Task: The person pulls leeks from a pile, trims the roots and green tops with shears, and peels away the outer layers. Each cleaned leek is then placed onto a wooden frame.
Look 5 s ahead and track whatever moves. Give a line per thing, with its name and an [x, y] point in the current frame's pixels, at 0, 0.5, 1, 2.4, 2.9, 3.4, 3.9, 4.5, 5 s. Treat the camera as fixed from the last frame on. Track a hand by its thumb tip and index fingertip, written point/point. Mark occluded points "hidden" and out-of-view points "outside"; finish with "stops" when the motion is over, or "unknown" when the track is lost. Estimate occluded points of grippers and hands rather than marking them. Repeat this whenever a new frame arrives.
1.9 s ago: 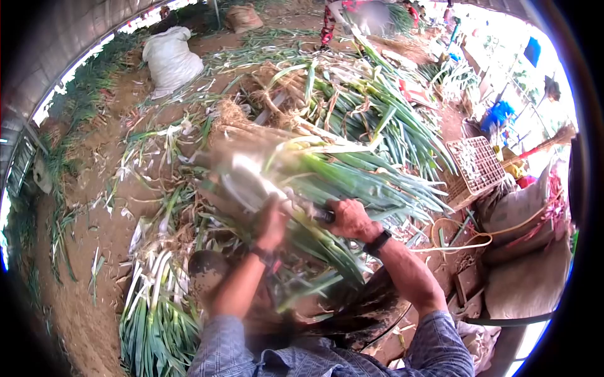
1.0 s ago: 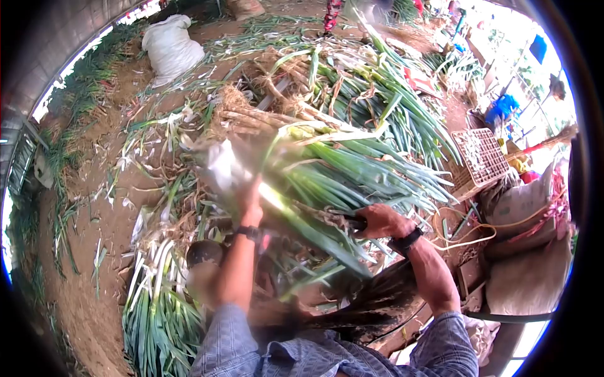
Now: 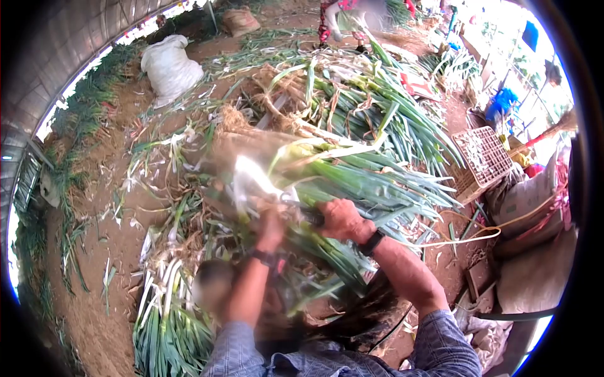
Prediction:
black-handled trimming tool: [308, 213] [329, 227] [331, 233] [324, 226] [321, 224] [318, 228] [320, 230] [320, 232] [338, 234]
leek with white stalk and green leaves: [288, 215] [267, 213] [268, 219] [277, 222] [274, 228] [287, 238] [288, 240] [280, 244] [102, 206]
left hand: [273, 194]/[281, 193] [230, 191]/[245, 187] [236, 193]/[254, 192] [264, 199]/[264, 194] [265, 203]/[259, 201] [289, 223]/[281, 222] [288, 226]/[278, 225] [275, 226]/[268, 224] [75, 167]/[75, 166]
right hand: [313, 224]/[321, 211] [342, 242]/[348, 228] [344, 250]/[344, 234] [334, 238]/[344, 225] [333, 236]/[341, 222] [329, 240]/[339, 225] [330, 243]/[340, 230] [333, 248]/[338, 233] [345, 250]/[357, 240]

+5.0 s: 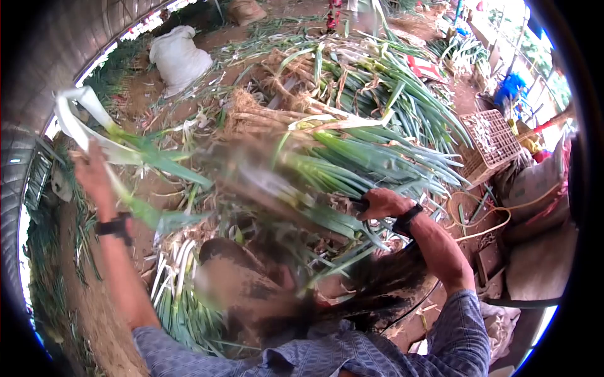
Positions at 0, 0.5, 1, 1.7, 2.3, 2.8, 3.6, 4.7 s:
black-handled trimming tool: [347, 203] [348, 190] [347, 186] [378, 207] [366, 201] [348, 189] [334, 193] [355, 205]
leek with white stalk and green leaves: [118, 179] [176, 276] hidden hidden hidden hidden hidden hidden
leek with white stalk and green leaves: hidden hidden [297, 165] [334, 199] [334, 197] [323, 188] [320, 192] [282, 195]
left hand: [93, 142]/[92, 142] [182, 227]/[175, 212] [291, 159]/[288, 161] [343, 203]/[344, 205] [311, 182]/[310, 184] [310, 177]/[309, 176] [323, 193]/[326, 191] [256, 172]/[260, 172]
right hand: [354, 218]/[366, 210] [357, 209]/[364, 201] [348, 202]/[359, 196] [391, 218]/[394, 211] [371, 216]/[381, 206] [350, 204]/[359, 194] [342, 203]/[348, 193] [369, 217]/[373, 207]

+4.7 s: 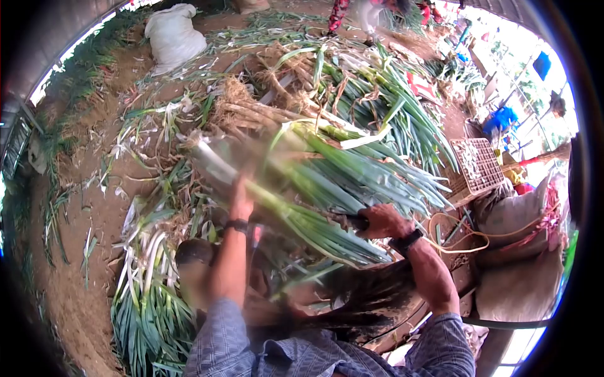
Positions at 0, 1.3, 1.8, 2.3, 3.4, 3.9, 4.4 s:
black-handled trimming tool: [345, 220] [319, 200] [347, 211] [376, 213] [342, 201] [351, 208] [352, 206]
leek with white stalk and green leaves: [266, 198] [292, 198] [259, 188] [46, 163] hidden hidden hidden
leek with white stalk and green leaves: hidden hidden hidden hidden [288, 180] [293, 184] [299, 174]
left hand: [242, 171]/[246, 171] [289, 201]/[291, 199] [221, 160]/[232, 160] [30, 129]/[37, 132] [279, 157]/[274, 157] [279, 156]/[267, 158] [280, 155]/[277, 162]
right hand: [359, 234]/[363, 223] [325, 213]/[332, 200] [355, 229]/[362, 217] [382, 230]/[389, 219] [347, 217]/[357, 210] [357, 223]/[363, 214] [361, 221]/[365, 214]

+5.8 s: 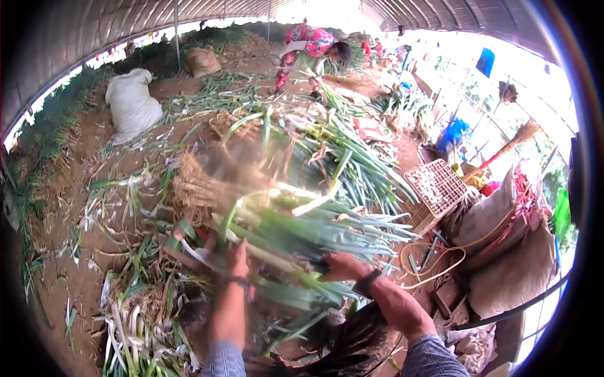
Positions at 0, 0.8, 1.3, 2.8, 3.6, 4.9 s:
black-handled trimming tool: [311, 265] [305, 272] [293, 266] [299, 265] [306, 265] [306, 269]
leek with white stalk and green leaves: [278, 261] [275, 262] [271, 260] [278, 278] [270, 269] [274, 266]
left hand: [243, 237]/[240, 241] [249, 247]/[262, 247] [251, 245]/[265, 248] [220, 234]/[248, 233] [191, 219]/[208, 219] [219, 218]/[229, 215]
right hand: [320, 281]/[323, 269] [314, 284]/[317, 272] [301, 279]/[306, 267] [306, 278]/[311, 264] [312, 282]/[312, 269] [312, 280]/[316, 269]

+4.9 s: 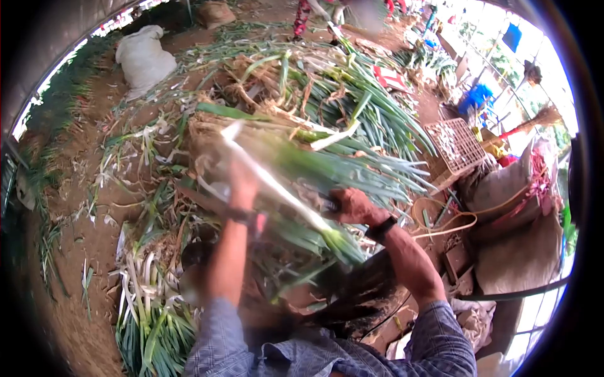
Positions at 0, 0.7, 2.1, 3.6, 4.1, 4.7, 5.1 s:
black-handled trimming tool: [321, 202] [334, 224] [356, 217] [337, 206] [376, 196] [367, 210] [340, 205]
leek with white stalk and green leaves: [288, 198] [243, 193] [272, 191] [120, 316] hidden hidden hidden
leek with white stalk and green leaves: hidden hidden hidden hidden [295, 149] [294, 183] [288, 188]
left hand: [234, 149]/[244, 146] [190, 150]/[201, 151] [222, 150]/[220, 156] [98, 252]/[95, 252] [285, 141]/[282, 136] [312, 197]/[301, 180] [277, 191]/[276, 185]
right hand: [326, 214]/[331, 203] [346, 236]/[349, 221] [370, 233]/[371, 221] [352, 224]/[357, 214] [383, 215]/[390, 209] [379, 225]/[384, 217] [350, 220]/[357, 208]

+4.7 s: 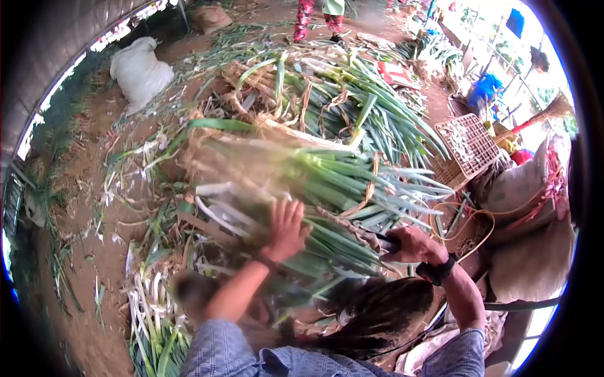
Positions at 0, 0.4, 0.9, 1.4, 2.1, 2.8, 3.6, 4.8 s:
black-handled trimming tool: [372, 239] [343, 234] [330, 217] [349, 235] [382, 250] [344, 230] [345, 236] [331, 224]
leek with white stalk and green leaves: [293, 209] [287, 213] [285, 210] [315, 225] [320, 228] [307, 223] [304, 218] [304, 227]
left hand: [313, 224]/[300, 205] [275, 217]/[274, 211] [264, 191]/[263, 195] [305, 227]/[307, 227] [298, 206]/[297, 208] [271, 201]/[284, 199] [262, 186]/[261, 187] [293, 223]/[303, 221]
right hand: [385, 258]/[391, 246] [353, 252]/[361, 236] [337, 237]/[348, 223] [356, 254]/[363, 239] [395, 269]/[395, 253] [351, 245]/[355, 230] [356, 253]/[359, 238] [339, 236]/[346, 224]

